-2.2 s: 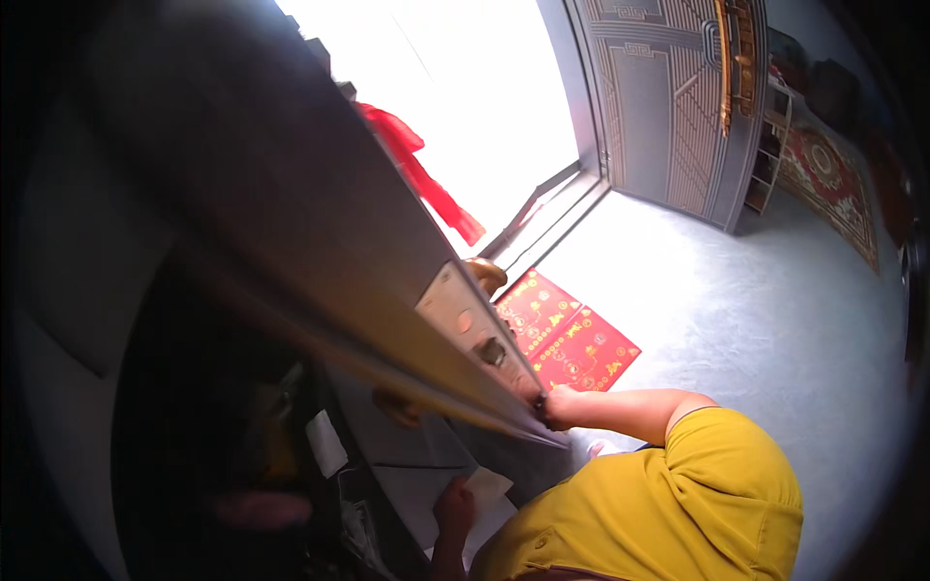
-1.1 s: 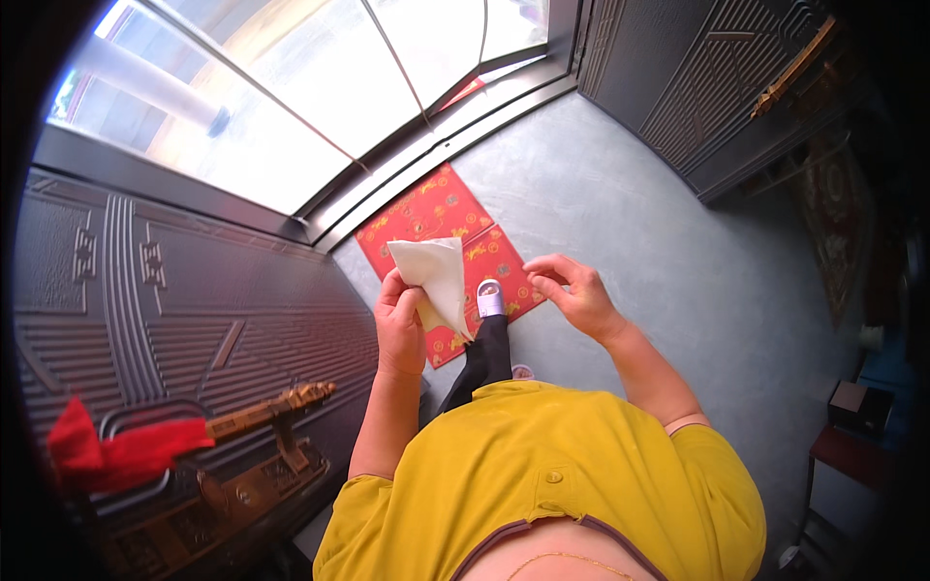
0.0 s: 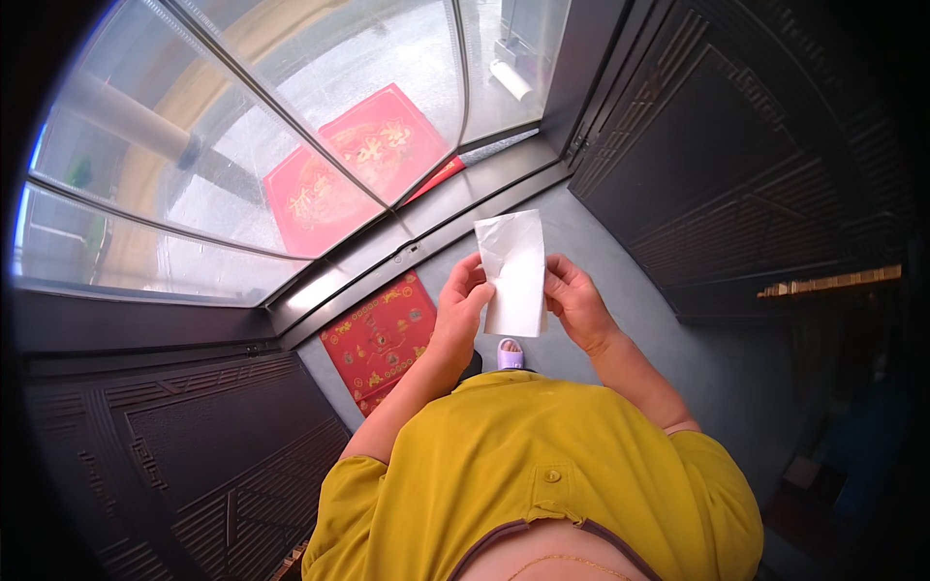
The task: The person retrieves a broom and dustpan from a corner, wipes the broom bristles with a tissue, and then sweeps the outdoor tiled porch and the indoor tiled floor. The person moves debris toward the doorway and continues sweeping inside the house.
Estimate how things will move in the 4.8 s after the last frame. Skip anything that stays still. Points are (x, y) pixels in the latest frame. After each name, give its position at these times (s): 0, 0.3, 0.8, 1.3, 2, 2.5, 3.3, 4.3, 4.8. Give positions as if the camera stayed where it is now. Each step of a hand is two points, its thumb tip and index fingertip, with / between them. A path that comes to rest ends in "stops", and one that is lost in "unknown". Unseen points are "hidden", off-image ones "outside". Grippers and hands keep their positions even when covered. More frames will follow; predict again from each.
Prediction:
white paper tissue: (513, 270) (528, 230) (495, 179) (488, 118) (450, 103) hidden hidden (528, 84) (522, 118)
left hand: (491, 287)/(494, 262) (467, 289)/(472, 293) (440, 184)/(445, 193) (448, 132)/(448, 137) (402, 148)/(403, 154) (405, 151)/(401, 158) (409, 140)/(403, 142) (351, 182)/(363, 194) (402, 146)/(409, 165)
right hand: (539, 272)/(532, 269) (551, 216)/(544, 202) (514, 171)/(504, 162) (498, 107)/(491, 106) (467, 85)/(460, 88) unknown

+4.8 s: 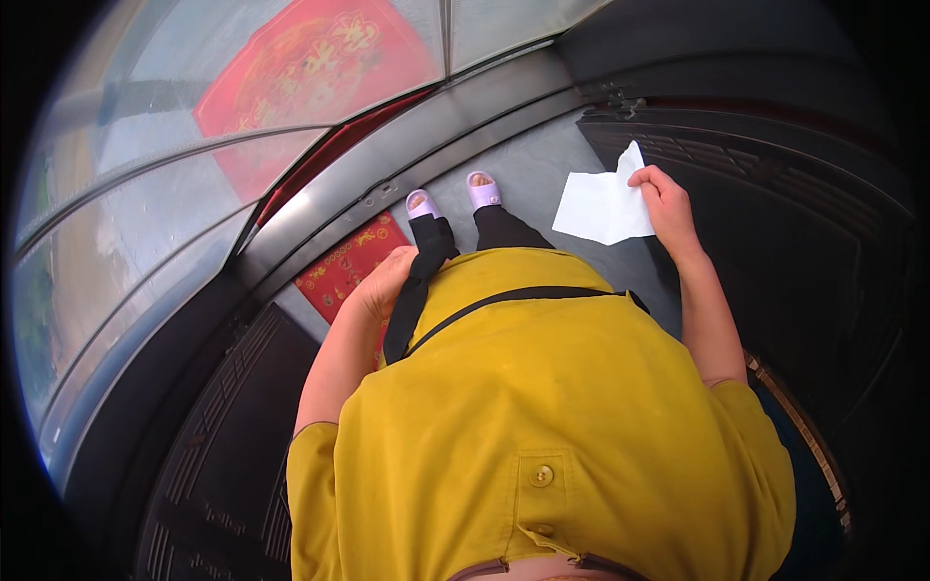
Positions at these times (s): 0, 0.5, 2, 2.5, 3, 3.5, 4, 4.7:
white paper tissue: (603, 203) (591, 185) (555, 153) (528, 95) outside outside (564, 48) outside
clear plastic door curtain panel: (247, 73) (247, 73) (247, 73) outside (89, 134) (137, 145) (226, 85) hidden
clear plastic door curtain panel: (509, 25) (509, 25) (509, 25) (509, 25) (509, 25) outside (708, 59) hidden
left hand: (437, 246)/(447, 264) (443, 229)/(433, 250) (327, 97)/(320, 91) outside unknown
right hand: (648, 183)/(637, 186) (634, 161)/(624, 163) (586, 145)/(590, 130) (562, 93)/(553, 78) outside outside (583, 58)/(596, 68) outside

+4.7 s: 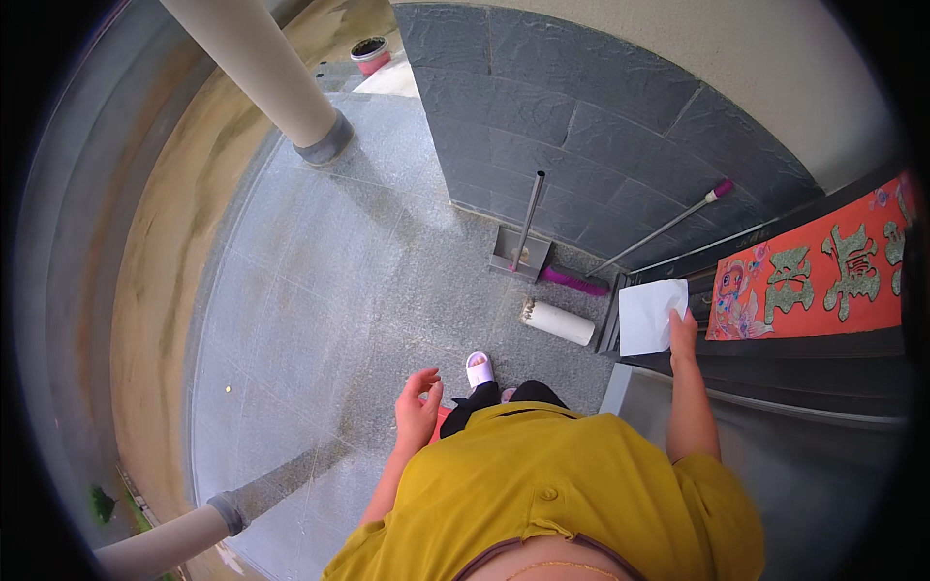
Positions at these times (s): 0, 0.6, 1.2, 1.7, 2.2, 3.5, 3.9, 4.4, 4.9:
white paper tissue: (651, 317) (693, 208) (685, 198) (663, 168) (624, 181) (614, 184) (636, 194) (645, 181) (640, 187)
broom with purple bristles: (575, 282) (579, 280) (577, 268) (516, 283) (279, 375) (370, 252) (435, 263) (444, 279) (412, 277)
left hand: (441, 384)/(436, 370) (496, 326)/(492, 315) (492, 331)/(487, 321) (456, 334)/(456, 328) (323, 316)/(342, 300) (403, 285)/(400, 294) (440, 296)/(429, 313) (450, 310)/(438, 323) (444, 311)/(439, 328)
right hand: (673, 308)/(677, 302) (714, 206)/(717, 207) (711, 200)/(713, 194) (714, 174)/(711, 163) (648, 191)/(642, 181) (644, 187)/(636, 183) (663, 190)/(653, 185) (672, 181)/(664, 179) (675, 189)/(670, 186)

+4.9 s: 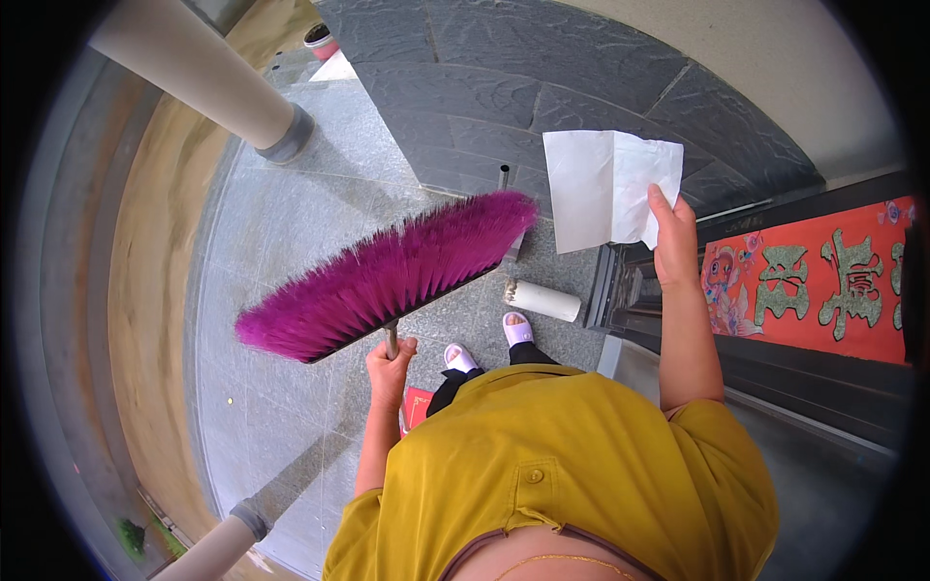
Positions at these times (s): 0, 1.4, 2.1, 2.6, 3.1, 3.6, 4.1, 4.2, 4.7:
white paper tissue: (612, 189) (578, 213) (520, 207) (518, 251) (524, 264) (565, 189) (626, 156) (568, 185) (515, 264)
broom with purple bristles: (388, 277) (379, 275) (381, 286) (371, 296) (371, 296) (379, 299) (382, 298) (389, 298) (412, 296)
left hand: (412, 338)/(410, 353) (419, 332)/(413, 353) (429, 333)/(420, 354) (431, 332)/(415, 359) (430, 332)/(413, 359) (434, 332)/(418, 360) (433, 332)/(416, 360) (437, 332)/(419, 361) (458, 336)/(436, 361)
right hand: (652, 192)/(647, 185) (599, 207)/(596, 196) (562, 224)/(552, 214) (530, 253)/(518, 219) (522, 248)/(516, 232) (577, 196)/(574, 176) (648, 155)/(641, 145) (587, 179)/(581, 172) (516, 248)/(507, 244)

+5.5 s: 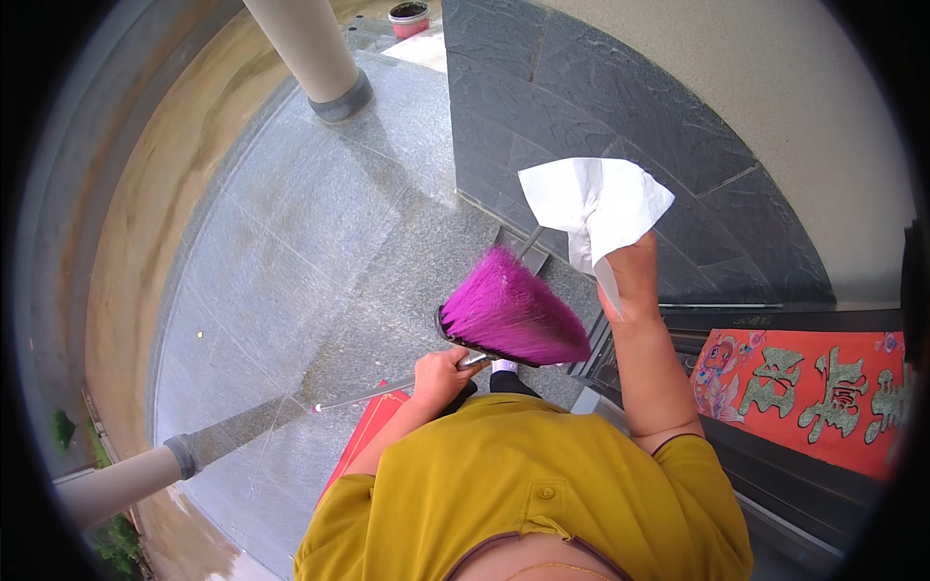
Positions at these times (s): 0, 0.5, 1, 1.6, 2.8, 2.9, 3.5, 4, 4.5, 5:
white paper tissue: (596, 208) (521, 243) (678, 197) (629, 214) (572, 272) (570, 275) (577, 298) (634, 230) (561, 289) (535, 262)
broom with purple bristles: (509, 312) (528, 323) (558, 310) (454, 258) (427, 259) (428, 259) (431, 254) (425, 267) (415, 262) (432, 270)
left hand: (486, 362)/(460, 365) (486, 367)/(461, 370) (487, 357)/(462, 357) (450, 327)/(430, 341) (452, 323)/(434, 343) (452, 323)/(434, 344) (452, 324)/(432, 346) (444, 326)/(427, 345) (444, 322)/(428, 339) (448, 330)/(425, 346)
right hand: (577, 223)/(575, 213) (536, 243)/(534, 237) (693, 197)/(684, 189) (647, 221)/(634, 219) (584, 267)/(583, 262) (582, 271)/(580, 265) (589, 285)/(588, 277) (646, 230)/(643, 220) (571, 286)/(572, 274) (546, 269)/(545, 252)

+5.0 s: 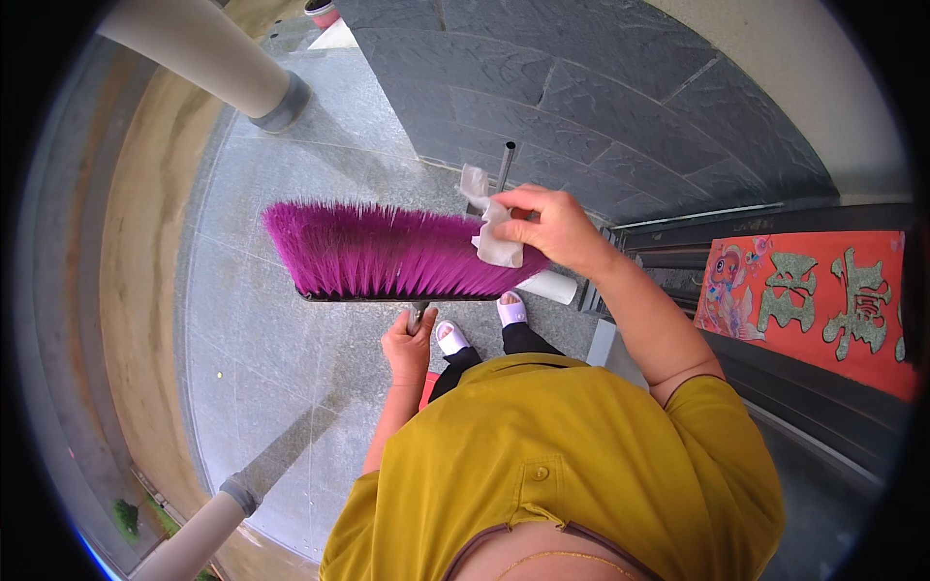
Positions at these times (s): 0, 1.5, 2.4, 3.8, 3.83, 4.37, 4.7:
white paper tissue: (491, 222) (434, 180) (496, 168) (528, 117) (519, 125) (437, 231) (577, 169)
broom with purple bristles: (398, 256) (473, 256) (420, 244) (435, 277) (429, 272) (418, 265) (370, 275)
left hand: (432, 311)/(414, 333) (452, 324)/(430, 335) (433, 312)/(414, 333) (441, 329)/(419, 346) (439, 329)/(419, 347) (437, 324)/(417, 343) (404, 325)/(395, 344)
right hand: (506, 227)/(499, 208) (459, 178)/(453, 174) (501, 160)/(499, 157) (512, 129)/(512, 129) (520, 125)/(519, 125) (443, 227)/(439, 217) (584, 162)/(577, 161)

